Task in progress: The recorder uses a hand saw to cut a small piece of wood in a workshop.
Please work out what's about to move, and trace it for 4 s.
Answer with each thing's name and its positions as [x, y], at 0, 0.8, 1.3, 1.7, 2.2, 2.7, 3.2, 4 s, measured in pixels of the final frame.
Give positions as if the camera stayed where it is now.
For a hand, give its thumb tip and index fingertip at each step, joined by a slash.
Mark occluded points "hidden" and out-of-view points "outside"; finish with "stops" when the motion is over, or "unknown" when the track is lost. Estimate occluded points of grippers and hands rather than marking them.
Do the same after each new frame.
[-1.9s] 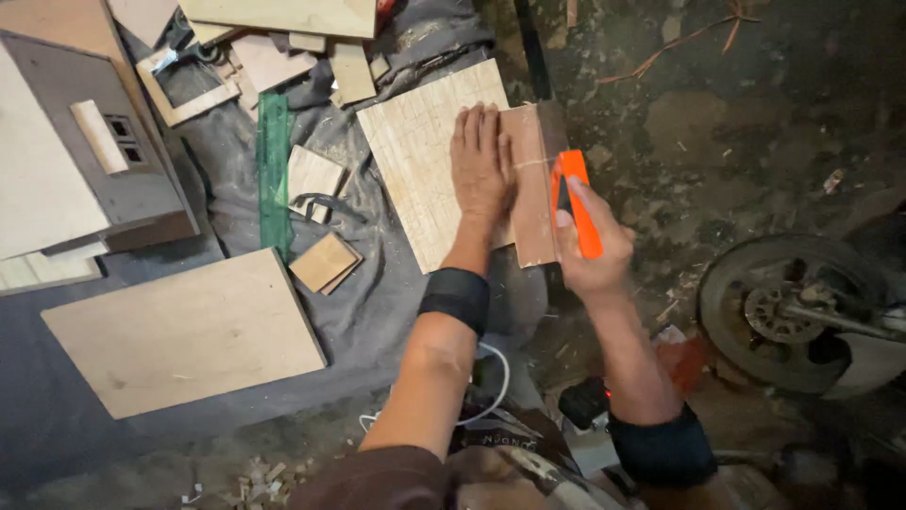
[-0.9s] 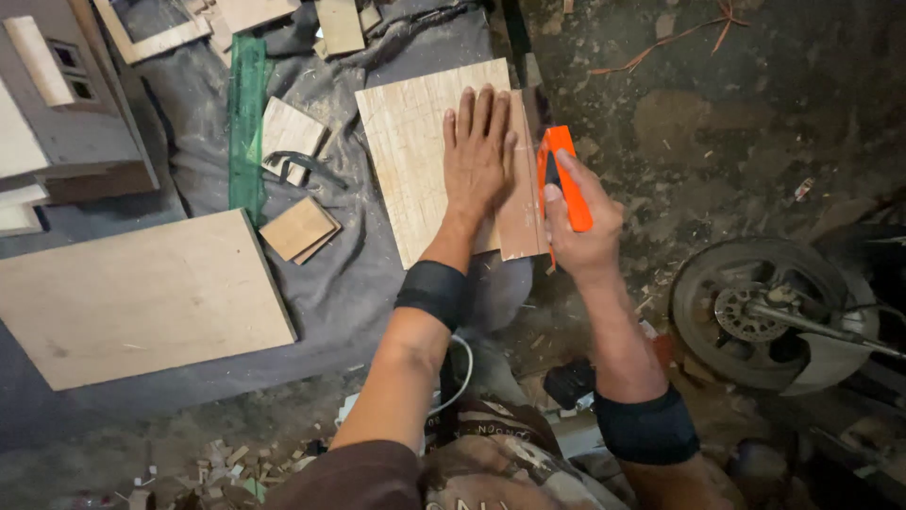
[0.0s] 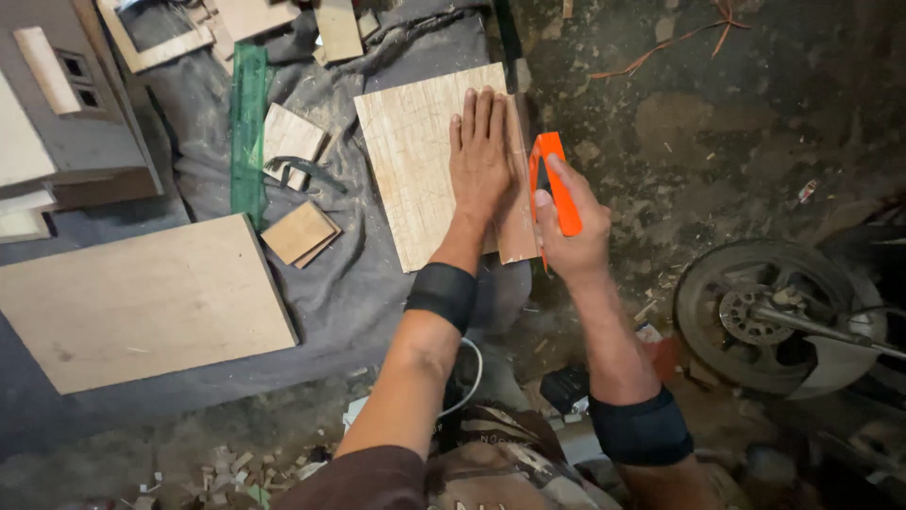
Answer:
hand saw with orange handle: [555, 173] [567, 262] [578, 248] [556, 178] [567, 220] [576, 250] [590, 279] [575, 197]
small reddish-brown plywood piece: [517, 181] [525, 213] [529, 184] [525, 177] [519, 182] [524, 172] [531, 176] [526, 153]
right hand: [542, 193]/[557, 154] [557, 273]/[574, 240] [567, 264]/[581, 229] [547, 214]/[560, 180] [554, 243]/[570, 209] [564, 266]/[580, 231] [573, 281]/[589, 248] [562, 254]/[576, 220]

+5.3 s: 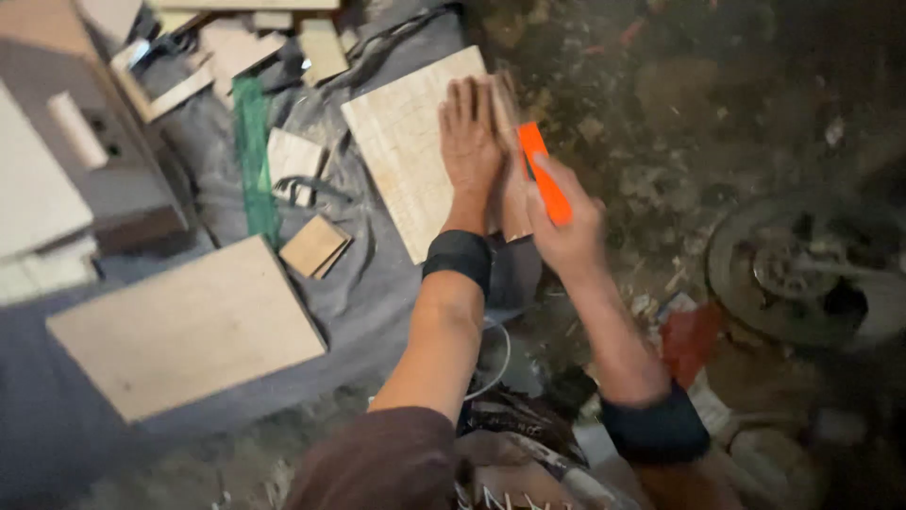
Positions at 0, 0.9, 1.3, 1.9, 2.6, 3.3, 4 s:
hand saw with orange handle: [539, 163] [543, 161] [536, 140] [541, 147] [590, 291] [559, 210] [528, 144]
right hand: [537, 207]/[543, 174] [535, 192]/[544, 163] [534, 186]/[543, 159] [531, 182]/[539, 153] [566, 308]/[580, 279] [547, 237]/[556, 210] [515, 160]/[524, 128]

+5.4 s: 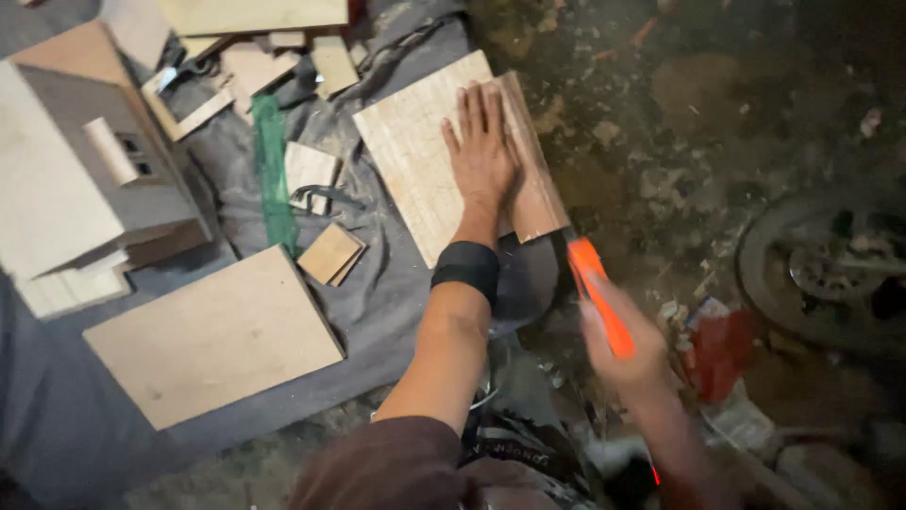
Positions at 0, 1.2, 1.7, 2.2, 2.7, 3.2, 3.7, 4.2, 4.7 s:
hand saw with orange handle: [595, 283] [544, 168] [542, 164] [542, 156] [544, 164] [552, 188] [565, 205] [558, 202] [598, 310]
right hand: [580, 298]/[588, 268] [542, 200]/[544, 168] [542, 208]/[548, 179] [545, 201]/[550, 176] [549, 210]/[553, 183] [546, 223]/[550, 193] [554, 229]/[562, 200] [550, 221]/[557, 192] [586, 327]/[596, 294]

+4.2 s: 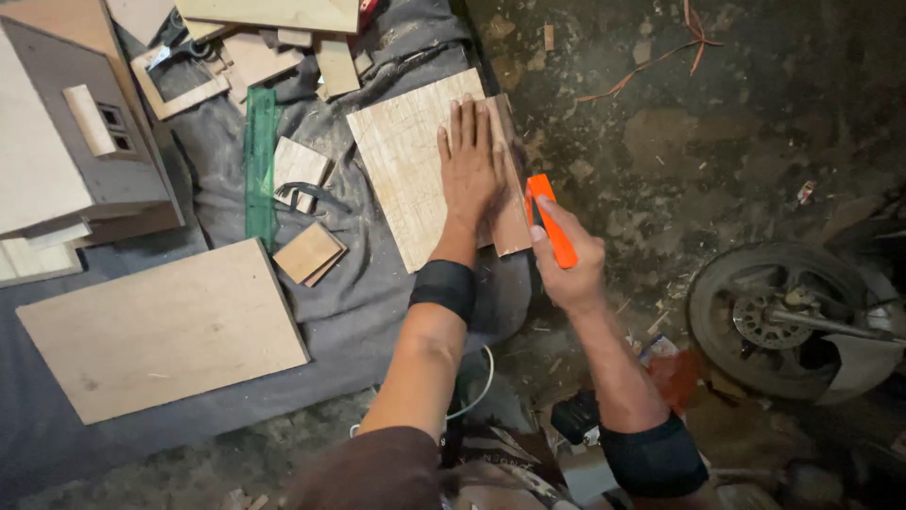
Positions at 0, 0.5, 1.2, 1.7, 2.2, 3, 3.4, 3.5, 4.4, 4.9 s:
hand saw with orange handle: [546, 211] [580, 316] [543, 223] [545, 218] [550, 227] [573, 307] [539, 196] [557, 271] [544, 204] [535, 191]
right hand: [538, 229]/[546, 201] [567, 333]/[578, 301] [531, 250]/[539, 223] [539, 249]/[544, 222] [537, 248]/[544, 221] [562, 316]/[572, 283] [531, 231]/[537, 202] [551, 283]/[558, 251] [536, 221]/[540, 191] [528, 213]/[531, 184]

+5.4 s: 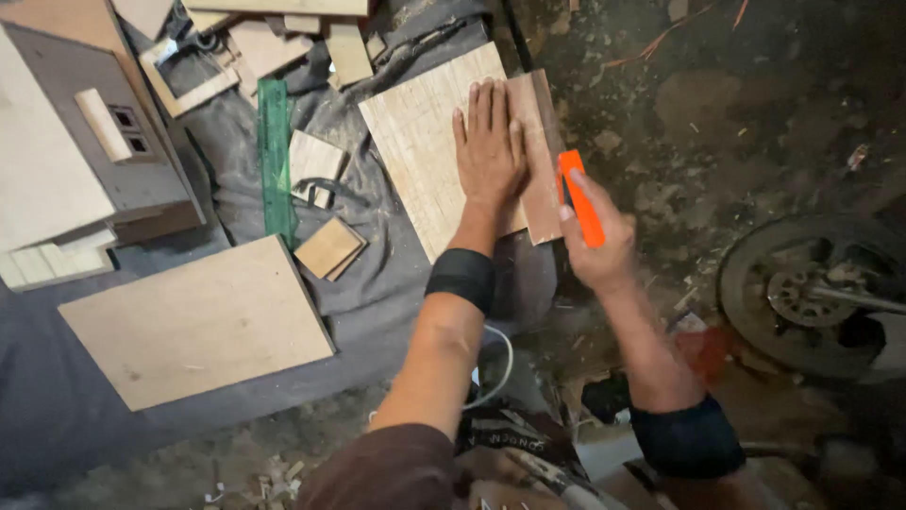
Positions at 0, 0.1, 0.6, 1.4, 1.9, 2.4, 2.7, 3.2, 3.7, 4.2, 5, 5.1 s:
hand saw with orange handle: [578, 188] [584, 187] [578, 194] [564, 187] [566, 199] [580, 235] [614, 319] [621, 328] [620, 321] [616, 324] [576, 230] [569, 223]
pale wood-grain board: [449, 146] [449, 146] [457, 164] stops
left hand: [512, 119]/[495, 79] [499, 108]/[483, 71] [494, 109]/[479, 75] [525, 134]/[508, 93] [519, 129]/[508, 88] [519, 127]/[511, 86] [527, 131]/[509, 88] [519, 129]/[508, 87] [520, 131]/[508, 91] [516, 130]/[503, 88] [519, 136]/[508, 98] [522, 142]/[512, 102]
right hand: [567, 209]/[576, 174] [573, 209]/[583, 175] [567, 212]/[579, 177] [555, 209]/[565, 171] [557, 223]/[573, 183] [572, 267]/[580, 238] [593, 335]/[607, 302] [600, 346]/[615, 312] [598, 336]/[612, 299] [593, 340]/[609, 301] [560, 251]/[572, 217] [556, 244]/[570, 208]

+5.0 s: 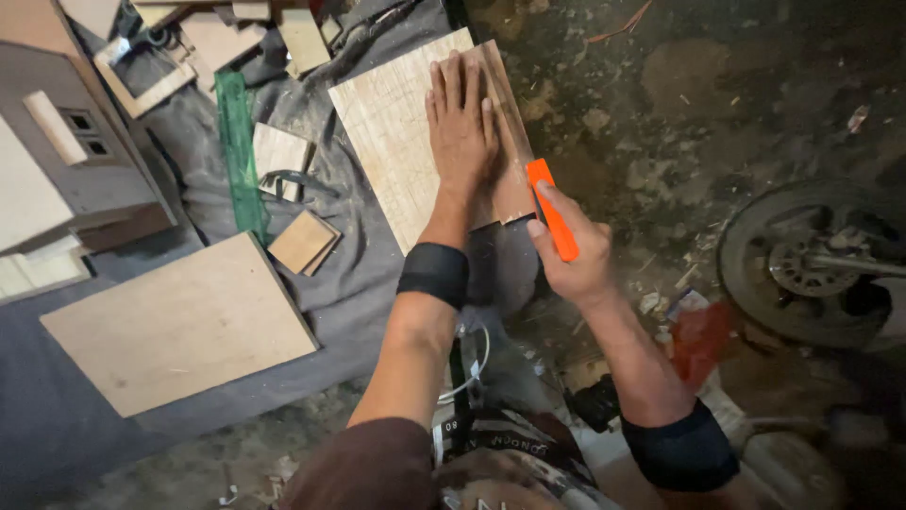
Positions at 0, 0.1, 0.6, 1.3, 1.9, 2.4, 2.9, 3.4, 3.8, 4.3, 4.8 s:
hand saw with orange handle: [548, 198] [541, 192] [573, 255] [539, 178] [578, 255] [583, 264] [583, 244] [589, 272] [562, 230] [568, 251] [575, 259]
small reddish-brown plywood piece: [503, 135] [491, 128] [488, 120] [494, 129] [493, 125] [493, 127] [494, 125] [490, 122] [482, 124] [487, 126] [490, 120]
right hand: [533, 222]/[544, 185] [529, 215]/[541, 175] [557, 273]/[567, 236] [529, 202]/[535, 162] [563, 273]/[576, 233] [559, 273]/[571, 234] [563, 265]/[574, 226] [568, 286]/[581, 246] [551, 252]/[563, 215] [556, 271]/[568, 234] [558, 279]/[569, 243]

